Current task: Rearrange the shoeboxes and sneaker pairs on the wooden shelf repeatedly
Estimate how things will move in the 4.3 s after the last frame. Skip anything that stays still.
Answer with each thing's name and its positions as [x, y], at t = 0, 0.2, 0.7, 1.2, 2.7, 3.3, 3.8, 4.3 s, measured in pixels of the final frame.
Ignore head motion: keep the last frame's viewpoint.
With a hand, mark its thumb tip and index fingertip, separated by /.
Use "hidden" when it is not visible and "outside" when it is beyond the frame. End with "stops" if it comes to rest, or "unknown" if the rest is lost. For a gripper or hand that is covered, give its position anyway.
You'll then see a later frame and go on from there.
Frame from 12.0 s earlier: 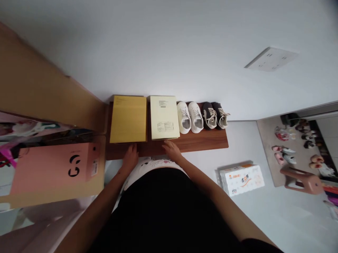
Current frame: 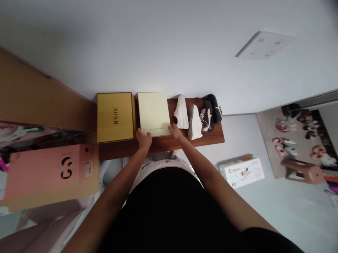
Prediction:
white sneaker: [194, 122] [195, 120] [194, 122] [193, 117] [189, 113] stops
dark sneaker with cream laces: [207, 117] [207, 117] [207, 117] [207, 117] hidden [209, 111] [208, 109] [212, 109]
dark sneaker with cream laces: [214, 108] [214, 108] [214, 108] [214, 108] [216, 107] [222, 110] [219, 108] [225, 107]
left hand: [150, 133]/[142, 126] [163, 131]/[158, 121] [184, 130]/[176, 123] [183, 129]/[181, 123] unknown
right hand: [169, 125]/[171, 123] [192, 129]/[193, 127] [193, 140]/[196, 136] [193, 135]/[194, 133] [215, 121]/[216, 120] [219, 125]/[219, 122] [215, 124]/[214, 122] [214, 123]/[212, 121]

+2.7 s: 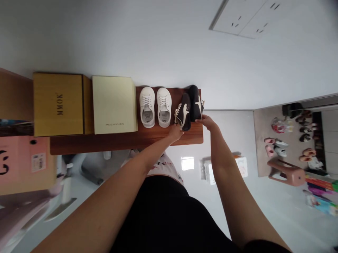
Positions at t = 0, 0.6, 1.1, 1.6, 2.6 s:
dark sneaker with cream laces: hidden [184, 108] [184, 105] [184, 106] [160, 114]
dark sneaker with cream laces: [195, 103] [201, 107] [198, 105] [198, 106] [171, 115]
right hand: [194, 120]/[197, 118] [198, 124]/[199, 121] [194, 123]/[194, 120] [189, 123]/[188, 120] [114, 129]/[125, 127]

